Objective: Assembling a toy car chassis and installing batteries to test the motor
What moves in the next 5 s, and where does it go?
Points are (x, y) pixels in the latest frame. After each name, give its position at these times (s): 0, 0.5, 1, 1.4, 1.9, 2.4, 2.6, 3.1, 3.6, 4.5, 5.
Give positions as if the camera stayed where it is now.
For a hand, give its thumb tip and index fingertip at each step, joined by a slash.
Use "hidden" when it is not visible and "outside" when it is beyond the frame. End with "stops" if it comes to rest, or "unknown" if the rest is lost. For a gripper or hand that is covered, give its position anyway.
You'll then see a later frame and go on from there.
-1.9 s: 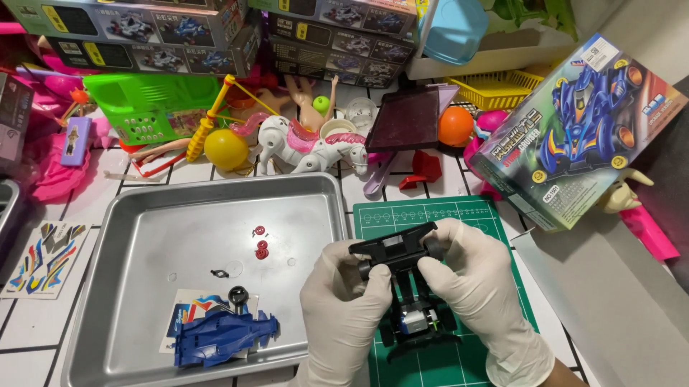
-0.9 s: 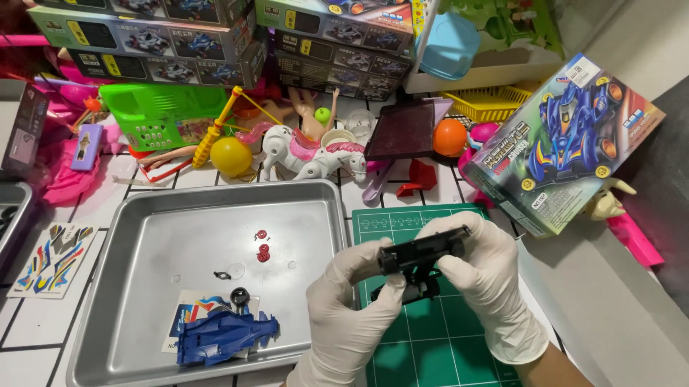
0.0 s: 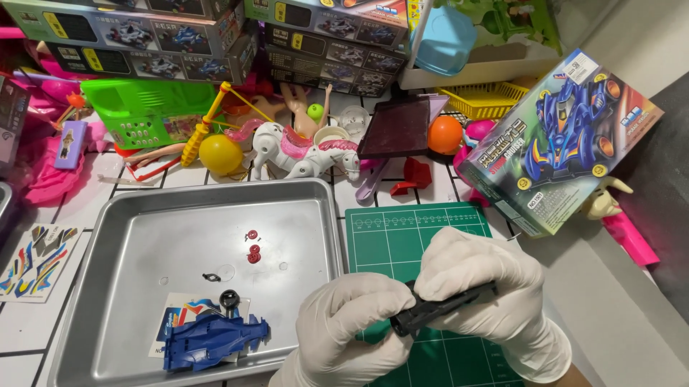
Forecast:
black toy car chassis: (433, 310) (410, 310) (391, 318) (407, 323) (409, 315) (419, 319) (415, 318) (407, 295) (390, 314) (391, 280) (399, 290)
left hand: (412, 313)/(402, 295) (409, 332)/(404, 328) (376, 347)/(388, 346) (375, 333)/(389, 326) (390, 306)/(393, 307) (406, 311)/(402, 305) (404, 313)/(397, 307) (388, 288)/(382, 274) (373, 279)/(365, 279) (371, 265)/(370, 256) (405, 292)/(397, 272)
right hand: (424, 318)/(428, 291) (467, 284)/(442, 268) (454, 325)/(427, 313) (410, 317)/(405, 300) (414, 316)/(419, 288) (416, 323)/(424, 294) (413, 324)/(418, 295) (405, 298)/(410, 276) (394, 276)/(393, 271) (409, 280)/(404, 250) (413, 284)/(409, 270)

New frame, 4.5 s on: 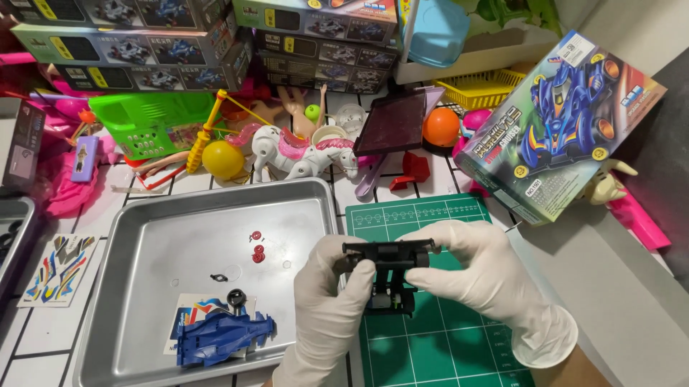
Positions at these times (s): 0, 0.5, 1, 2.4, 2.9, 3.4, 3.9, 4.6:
black toy car chassis: (390, 275) (395, 285) (393, 310) (399, 282) (387, 273) (391, 267) (390, 267) (404, 279)
left hand: (369, 262)/(368, 253) (401, 287)/(392, 268) (399, 289)/(372, 300) (375, 256)/(373, 242) (365, 249)/(356, 232) (397, 268)/(402, 266) (392, 265)/(396, 266) (406, 281)/(409, 284)
right hand: (408, 275)/(402, 245) (409, 279)/(405, 265) (404, 286)/(404, 282) (403, 242)/(400, 239) (400, 250)/(398, 229) (404, 245)/(396, 216) (408, 245)/(398, 216) (414, 239)/(410, 216)

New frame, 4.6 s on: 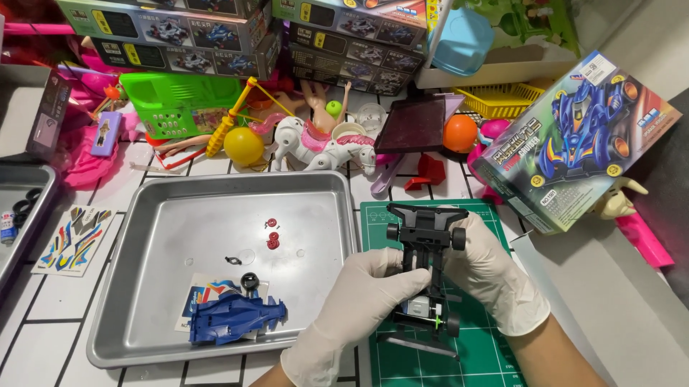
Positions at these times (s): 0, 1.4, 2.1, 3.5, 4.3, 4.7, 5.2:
black toy car chassis: (422, 274) (420, 276) (421, 274) (369, 246) (166, 182) (163, 173) (160, 179)
left hand: (427, 275)/(430, 278) (425, 272)/(427, 275) (425, 271)/(425, 278) (375, 242)/(370, 253) (174, 174)/(184, 171) (168, 167)/(176, 158) (159, 169)/(166, 180)
right hand: (433, 237)/(430, 215) (430, 232)/(423, 217) (431, 232)/(421, 219) (436, 218)/(421, 186) (264, 271)/(242, 255) (229, 260)/(227, 244) (391, 249)/(389, 152)

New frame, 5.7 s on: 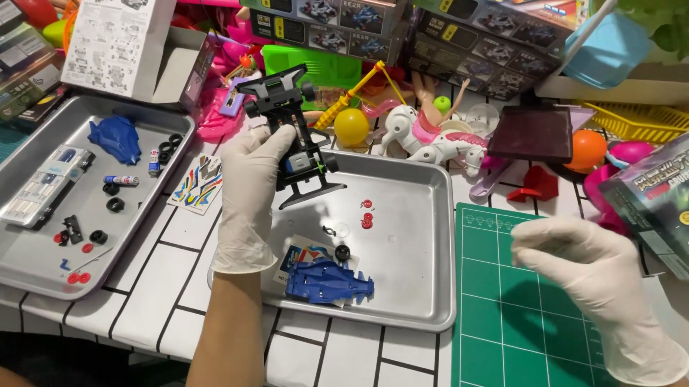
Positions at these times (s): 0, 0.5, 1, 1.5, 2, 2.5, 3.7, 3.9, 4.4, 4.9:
black toy car chassis: (292, 134) (282, 132) (279, 131) (279, 134) (289, 134) (291, 133) (414, 215) (492, 246) (527, 276) (527, 277)
blue car body shell: (327, 283) (323, 282) (408, 201) (402, 209) (402, 215) stops
black rubber tire: (342, 253) (342, 253) (342, 253) (342, 253) (342, 253) (373, 244) (382, 268) stops
black plastic battery clip: hidden hidden (327, 249) (327, 249) (327, 249) (383, 243) (502, 230) (548, 238) (552, 265) (577, 247)
left hand: (295, 128)/(300, 130) (281, 124)/(289, 130) (287, 122)/(288, 119) (289, 125)/(292, 120) (295, 126)/(297, 120) (296, 127)/(297, 122) (416, 250)/(427, 208) (496, 287)/(475, 218) (539, 312)/(533, 255) (540, 309)/(533, 262)
right hand: (517, 260)/(516, 238) (354, 298)/(349, 271) (436, 231)/(431, 207) (419, 227)/(419, 193) (363, 242)/(343, 230) (379, 255)/(373, 240) (523, 231)/(510, 217) (577, 244)/(565, 231) (557, 274)/(549, 250) (580, 253)/(580, 235)

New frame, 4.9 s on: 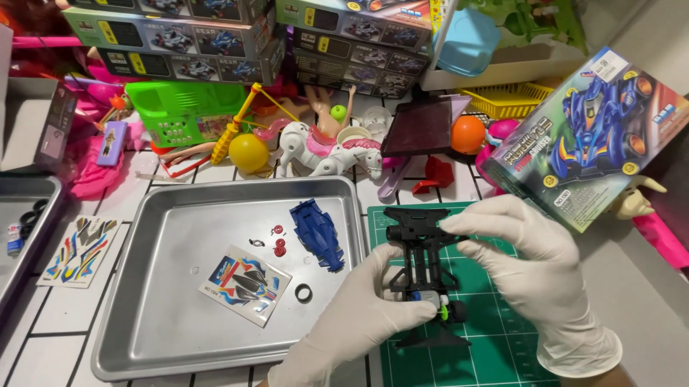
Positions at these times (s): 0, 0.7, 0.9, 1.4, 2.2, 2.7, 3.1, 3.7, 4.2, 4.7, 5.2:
black toy car chassis: (423, 274) (277, 191) (245, 186) (215, 178) (235, 179) (315, 215) (399, 275) (386, 272) (386, 280) stops
black rubber tire: (304, 292) (304, 292) (304, 292) (304, 292) (358, 273) (399, 258) (466, 239) (459, 255) hidden hidden hidden
black plastic battery clip: (452, 238) (451, 215) (375, 273) (326, 317) stops
left hand: (434, 306)/(429, 256) (298, 218)/(289, 174) (248, 206)/(241, 159) (214, 205)/(201, 156) (238, 211)/(223, 159) (323, 246)/(311, 184) (408, 285)/(379, 234) (367, 241)/(377, 232) (367, 247)/(372, 247) (366, 241)/(376, 245) (365, 236)/(379, 248)
right hand: (458, 241)/(453, 225) (461, 227)/(456, 206) (388, 275)/(377, 265) (335, 315)/(329, 314) (293, 304)/(285, 289) (400, 262)/(383, 254) (457, 214)/(454, 232) (419, 263)/(419, 249) (415, 265)/(412, 254) (437, 255)/(420, 244) (444, 245)/(424, 240)

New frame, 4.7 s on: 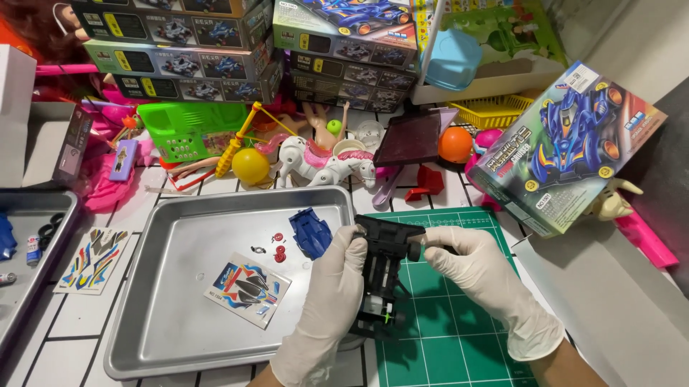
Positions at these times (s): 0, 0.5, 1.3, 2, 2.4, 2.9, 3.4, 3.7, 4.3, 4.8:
black toy car chassis: (381, 274) (380, 278) (407, 321) (413, 331) (414, 331) (413, 333) (408, 335) (405, 338) (403, 334) (403, 316)
black rubber tire: hidden hidden (442, 238) (416, 282) (412, 286) (412, 288) (412, 297) (410, 297) (406, 293) (407, 279)
left hand: (360, 241)/(369, 246) (359, 237)/(372, 248) (419, 306)/(409, 290) (426, 314)/(400, 248) (426, 313)/(401, 246) (421, 315)/(425, 269) (420, 318)/(406, 253) (417, 317)/(427, 269) (414, 311)/(423, 274) (409, 307)/(411, 248)
right hand: (425, 254)/(411, 245) (433, 245)/(416, 242) (444, 248)/(426, 234) (416, 285)/(409, 276) (412, 286)/(402, 281) (415, 284)/(405, 282) (417, 307)/(403, 291) (415, 303)/(397, 292) (411, 296)/(392, 290) (417, 286)/(403, 236)

